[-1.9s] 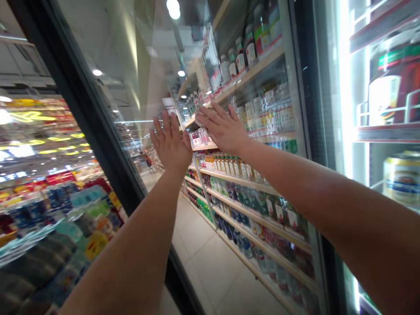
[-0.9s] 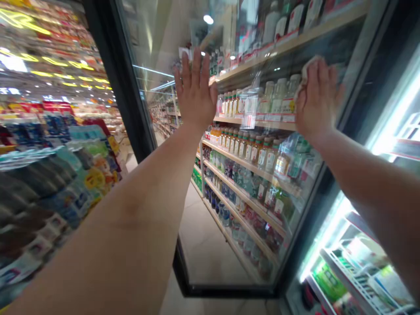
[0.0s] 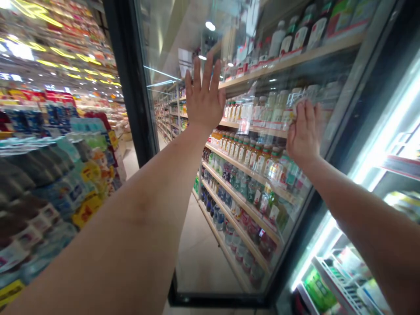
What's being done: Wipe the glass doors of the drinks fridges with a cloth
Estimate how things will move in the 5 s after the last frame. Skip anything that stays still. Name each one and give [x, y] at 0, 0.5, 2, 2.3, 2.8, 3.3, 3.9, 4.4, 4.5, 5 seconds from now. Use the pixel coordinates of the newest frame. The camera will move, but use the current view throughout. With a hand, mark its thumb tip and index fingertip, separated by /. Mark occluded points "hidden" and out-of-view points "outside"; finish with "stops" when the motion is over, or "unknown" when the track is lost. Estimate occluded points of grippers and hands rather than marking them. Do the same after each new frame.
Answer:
small whitish cloth: [301, 110] [292, 106] [237, 94] [234, 76] [202, 97] [234, 94] [262, 129] [295, 141] [320, 119] [307, 91]
left hand: [227, 93]/[219, 63] [223, 94]/[217, 65] [208, 127]/[206, 107] [205, 135]/[202, 114] [205, 134]/[201, 115] [205, 134]/[202, 114] [206, 135]/[203, 116] stops
right hand: [295, 124]/[305, 99] [284, 122]/[290, 96] [235, 110]/[231, 84] [229, 99]/[220, 74] [210, 109]/[196, 92] [239, 113]/[228, 96] [265, 136]/[262, 117] [291, 146]/[297, 127] [304, 133]/[318, 112] [296, 111]/[306, 91]

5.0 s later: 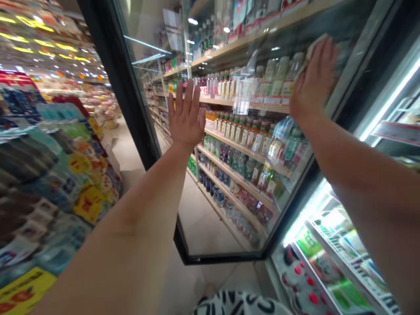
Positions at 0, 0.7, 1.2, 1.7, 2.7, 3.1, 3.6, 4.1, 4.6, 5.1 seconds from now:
small whitish cloth: [315, 53] [258, 50] [226, 38] [182, 51] [239, 39] [233, 50] [280, 21] outside [325, 26] [328, 55]
left hand: [205, 114]/[197, 89] [205, 112]/[198, 87] [204, 114]/[199, 89] [203, 114]/[198, 90] [201, 109]/[197, 88] [188, 11]/outside [189, 14]/outside [187, 14]/outside [189, 13]/outside [188, 6]/outside
right hand: [301, 78]/[313, 53] [256, 78]/[255, 50] [228, 62]/[221, 28] [190, 67]/[171, 46] [239, 64]/[228, 34] [242, 68]/[226, 44] [276, 53]/[268, 21] [299, 40]/outside [317, 48]/[324, 12] [320, 65]/[333, 37]

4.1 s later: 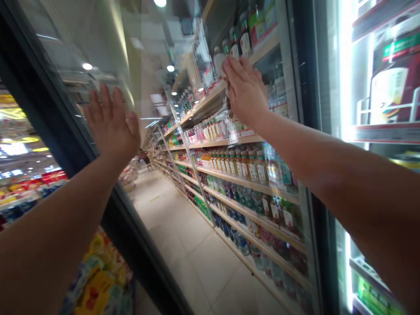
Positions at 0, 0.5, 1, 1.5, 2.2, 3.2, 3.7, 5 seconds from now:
small whitish cloth: [228, 70] [247, 81] [262, 97] [270, 101] [244, 83] [192, 90] [167, 91] [185, 122]
left hand: [136, 117]/[116, 88] [135, 117]/[113, 86] [130, 115]/[107, 83] [131, 115]/[109, 83] [133, 111]/[110, 81] [133, 118]/[108, 82] [131, 115]/[110, 85] [129, 109]/[111, 85]
right hand: [231, 97]/[219, 73] [249, 97]/[242, 73] [258, 107]/[260, 84] [267, 111]/[269, 87] [245, 101]/[243, 74] [203, 116]/[188, 92] [181, 117]/[161, 95] [193, 137]/[178, 115]

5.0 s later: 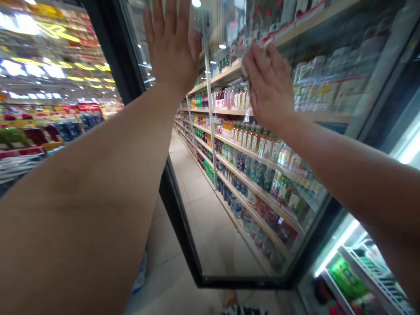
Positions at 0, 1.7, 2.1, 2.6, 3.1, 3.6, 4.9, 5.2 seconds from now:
small whitish cloth: [251, 65] [342, 100] [363, 90] [318, 86] [272, 79] [254, 51] [211, 35] [224, 67]
right hand: [253, 85]/[245, 54] [332, 111]/[346, 77] [347, 99]/[369, 64] [306, 102]/[319, 66] [272, 100]/[265, 75] [252, 85]/[239, 60] [211, 77]/[209, 23] [244, 98]/[248, 52]

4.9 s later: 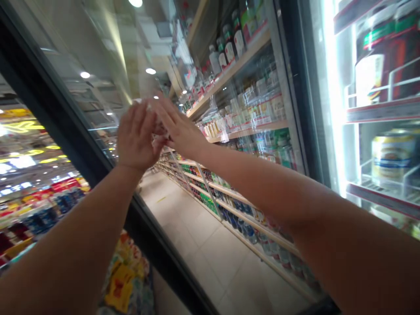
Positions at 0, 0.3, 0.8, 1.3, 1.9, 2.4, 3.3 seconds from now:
small whitish cloth: [151, 114] [172, 127] [148, 173] [171, 171] [162, 164] [169, 161] [188, 148]
left hand: [162, 136]/[155, 108] [169, 140]/[173, 127] [164, 176]/[162, 160] [180, 177]/[177, 159] [186, 175]/[178, 158] [191, 168]/[183, 153] [209, 169]/[206, 150]
right hand: [162, 139]/[148, 107] [197, 142]/[185, 112] [212, 140]/[208, 117] [210, 143]/[209, 119] [209, 144]/[209, 119] [209, 144]/[210, 120] [212, 143]/[211, 121]

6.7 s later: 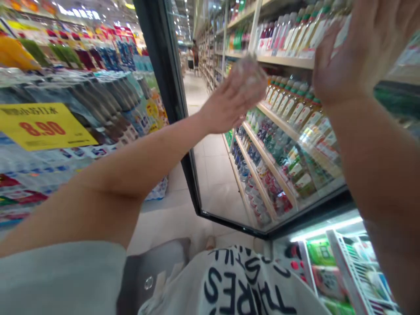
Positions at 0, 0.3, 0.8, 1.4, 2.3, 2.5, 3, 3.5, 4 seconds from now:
small whitish cloth: [249, 81] [221, 19] [273, 95] [237, 8] [224, 26] [261, 97] [220, 87] [197, 72] outside
left hand: [245, 109]/[259, 83] [248, 76]/[256, 34] [264, 111]/[285, 89] [249, 65]/[265, 10] [237, 74]/[250, 28] [257, 118]/[279, 98] [225, 104]/[242, 80] [211, 94]/[213, 59] [250, 18]/outside

